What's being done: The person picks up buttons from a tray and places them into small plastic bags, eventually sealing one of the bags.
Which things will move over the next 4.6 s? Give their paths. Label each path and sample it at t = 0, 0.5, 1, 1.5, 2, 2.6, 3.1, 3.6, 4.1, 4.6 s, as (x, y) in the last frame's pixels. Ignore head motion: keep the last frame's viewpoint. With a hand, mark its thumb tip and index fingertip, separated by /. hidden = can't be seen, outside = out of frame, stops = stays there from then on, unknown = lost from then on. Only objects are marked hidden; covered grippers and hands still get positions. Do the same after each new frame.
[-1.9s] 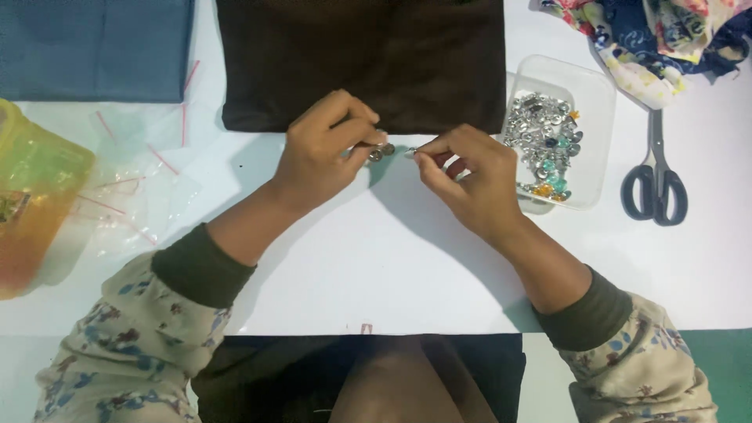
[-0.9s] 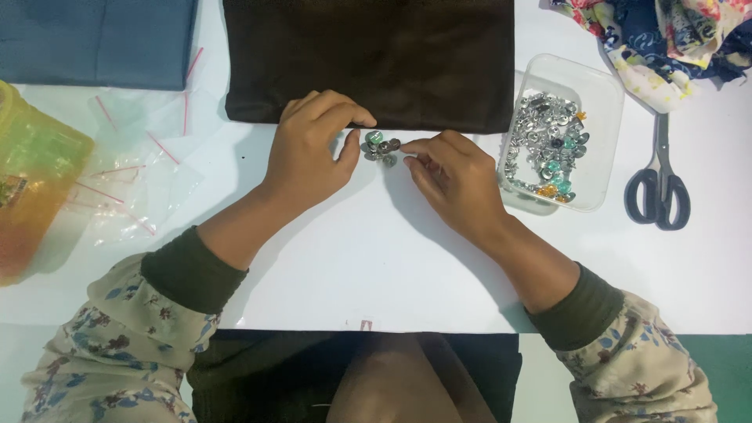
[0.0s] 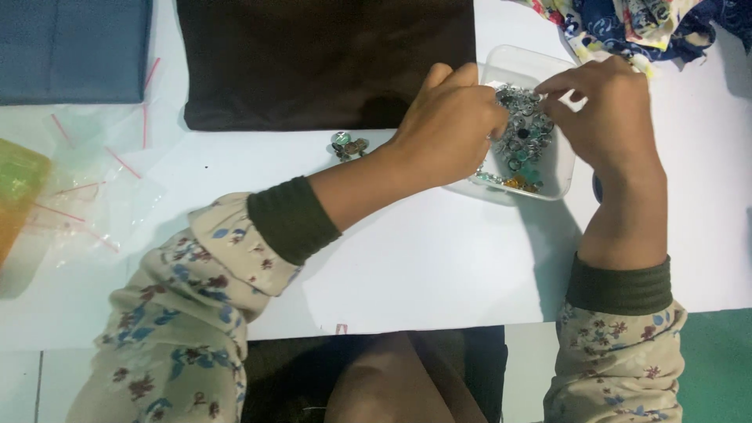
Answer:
round silver button: hidden hidden hidden hidden hidden hidden hidden hidden (372, 157) (354, 170)
left hand: (475, 131)/(492, 145) (472, 132)/(484, 155) (477, 126)/(505, 133) (493, 118)/(509, 115) (467, 125)/(495, 131) (472, 116)/(471, 137) (488, 112)/(475, 137) (505, 75)/(498, 81) (348, 140)/(346, 145) (329, 177)/(332, 174)
right hand: (545, 102)/(540, 91) (540, 156)/(523, 122) (522, 142)/(514, 135) (536, 126)/(512, 100) (531, 113)/(519, 84) (526, 137)/(509, 133) (526, 126)/(509, 118) (520, 82)/(518, 84) (381, 152)/(372, 155) (361, 170)/(356, 161)

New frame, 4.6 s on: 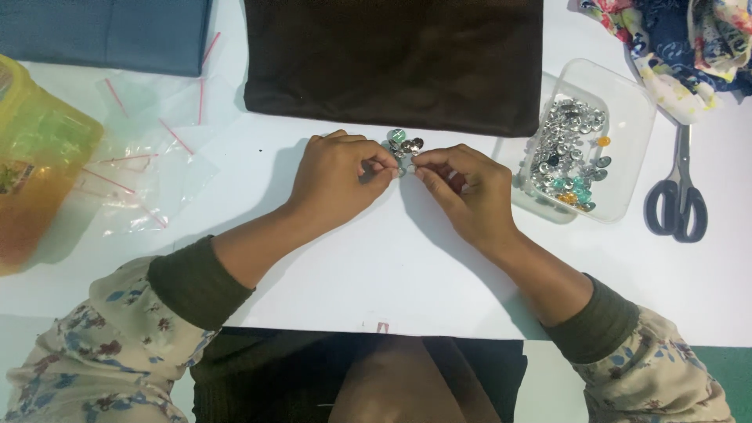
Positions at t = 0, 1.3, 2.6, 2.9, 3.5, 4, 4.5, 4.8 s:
small clear zip bag: hidden hidden (129, 208) (118, 203) (184, 178) (321, 147) (343, 152) (332, 156)
left hand: (385, 172)/(390, 170) (381, 154)/(392, 136) (110, 223)/(110, 226) (67, 211)/(74, 216) (115, 207)/(80, 169) (333, 161)/(326, 142) (353, 154)/(343, 154) (346, 153)/(331, 154)
right hand: (421, 170)/(417, 160) (436, 150)/(412, 132) (149, 238)/(137, 215) (152, 211)/(122, 184) (217, 172)/(213, 166) (343, 145)/(341, 127) (363, 130)/(362, 117) (339, 162)/(341, 153)

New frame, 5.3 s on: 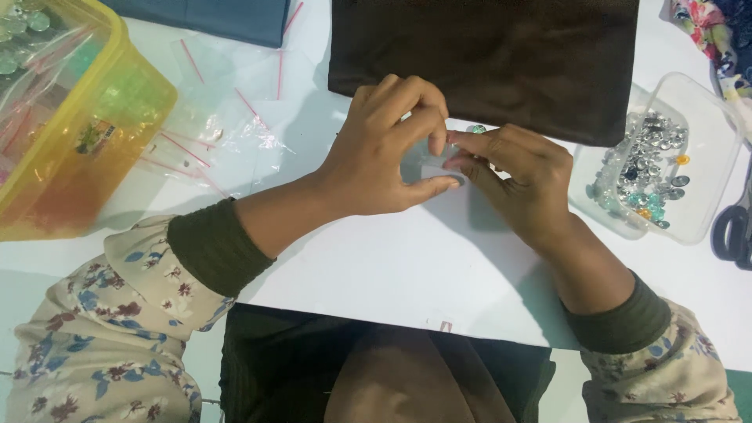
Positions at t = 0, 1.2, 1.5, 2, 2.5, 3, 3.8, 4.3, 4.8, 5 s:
small clear zip bag: (432, 162) (429, 144) (431, 143) (437, 156) (434, 153) (433, 151) (435, 154) stops
left hand: (457, 186)/(430, 153) (450, 162)/(451, 124) (441, 159)/(450, 124) (451, 175)/(462, 137) (462, 175)/(461, 134) (458, 172)/(459, 130) (452, 171)/(458, 131) (456, 175)/(457, 134) (453, 175)/(459, 133) (446, 172)/(460, 132)
right hand: (447, 160)/(453, 139) (470, 169)/(464, 157) (473, 152)/(469, 150) (476, 159)/(473, 148) (485, 163)/(490, 156) (486, 164)/(487, 160) (497, 132)/(497, 127) (490, 162)/(491, 153) (503, 128)/(508, 130) (475, 149)/(479, 146)

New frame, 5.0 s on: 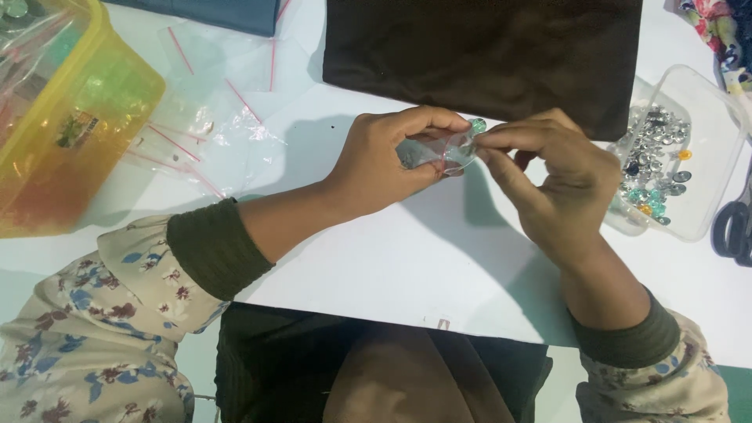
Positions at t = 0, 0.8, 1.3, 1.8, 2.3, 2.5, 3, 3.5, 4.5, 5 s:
right hand: (478, 144)/(482, 141) (485, 151)/(481, 143) (475, 149)/(473, 138) (492, 133)/(488, 122) (494, 143)/(486, 128) (501, 118)/(496, 116) (471, 156)/(474, 151) (497, 123)/(497, 120) (463, 154)/(465, 153) (472, 140)/(476, 125)

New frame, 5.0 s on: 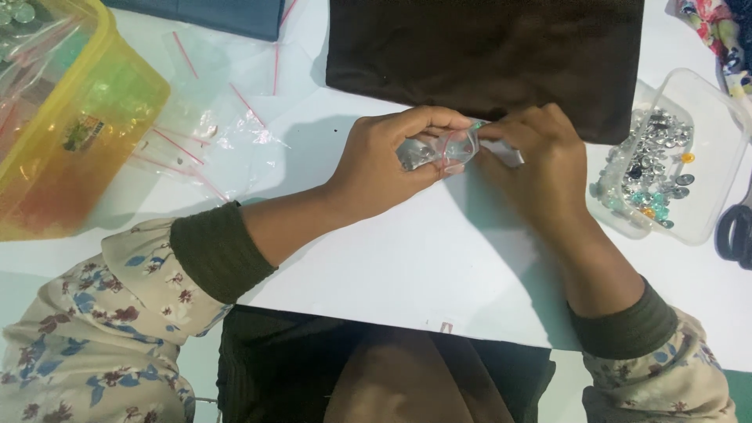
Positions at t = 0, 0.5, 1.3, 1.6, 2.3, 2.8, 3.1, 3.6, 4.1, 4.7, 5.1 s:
small clear zip bag: (437, 149) (435, 143) (436, 147) (436, 145) (439, 149) (445, 149) (463, 154) (426, 160) (262, 171) outside outside
shiny greenish silver button: (477, 125) (481, 129) (482, 129) (482, 129) (467, 139) hidden hidden hidden hidden hidden hidden
left hand: (453, 168)/(463, 127) (457, 161)/(462, 119) (453, 165)/(463, 122) (454, 162)/(463, 122) (451, 165)/(465, 123) (454, 146)/(471, 120) (454, 153)/(471, 148) (440, 132)/(442, 135) (279, 207)/(265, 179) outside outside
right hand: (476, 143)/(480, 129) (495, 122)/(495, 125) (505, 118)/(499, 111) (482, 139)/(477, 116) (473, 142)/(473, 132) (474, 147)/(474, 138) (501, 127)/(508, 125) (454, 131)/(455, 123) (268, 118)/(276, 125) outside outside/(29, 25)

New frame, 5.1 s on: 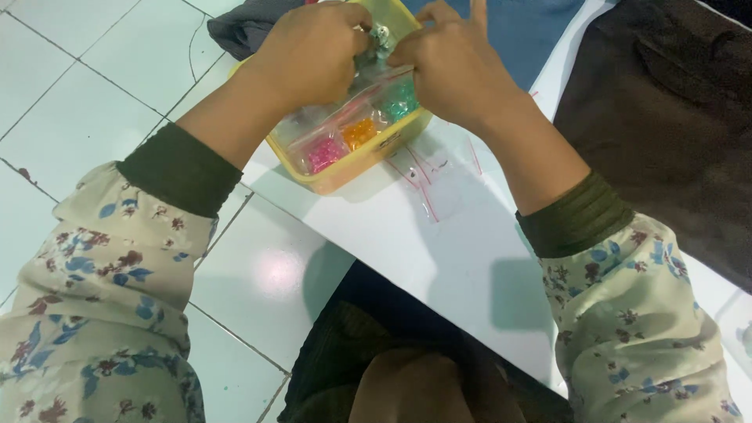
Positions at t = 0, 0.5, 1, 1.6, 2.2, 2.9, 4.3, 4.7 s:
dark metallic button: hidden hidden hidden hidden hidden hidden outside (749, 273)
left hand: (344, 59)/(359, 53) (395, 35)/(406, 42) (656, 212)/(659, 213) outside outside outside outside (734, 276)/outside
right hand: (433, 60)/(388, 68) (501, 92)/(461, 78) outside/(742, 255) outside outside outside outside outside

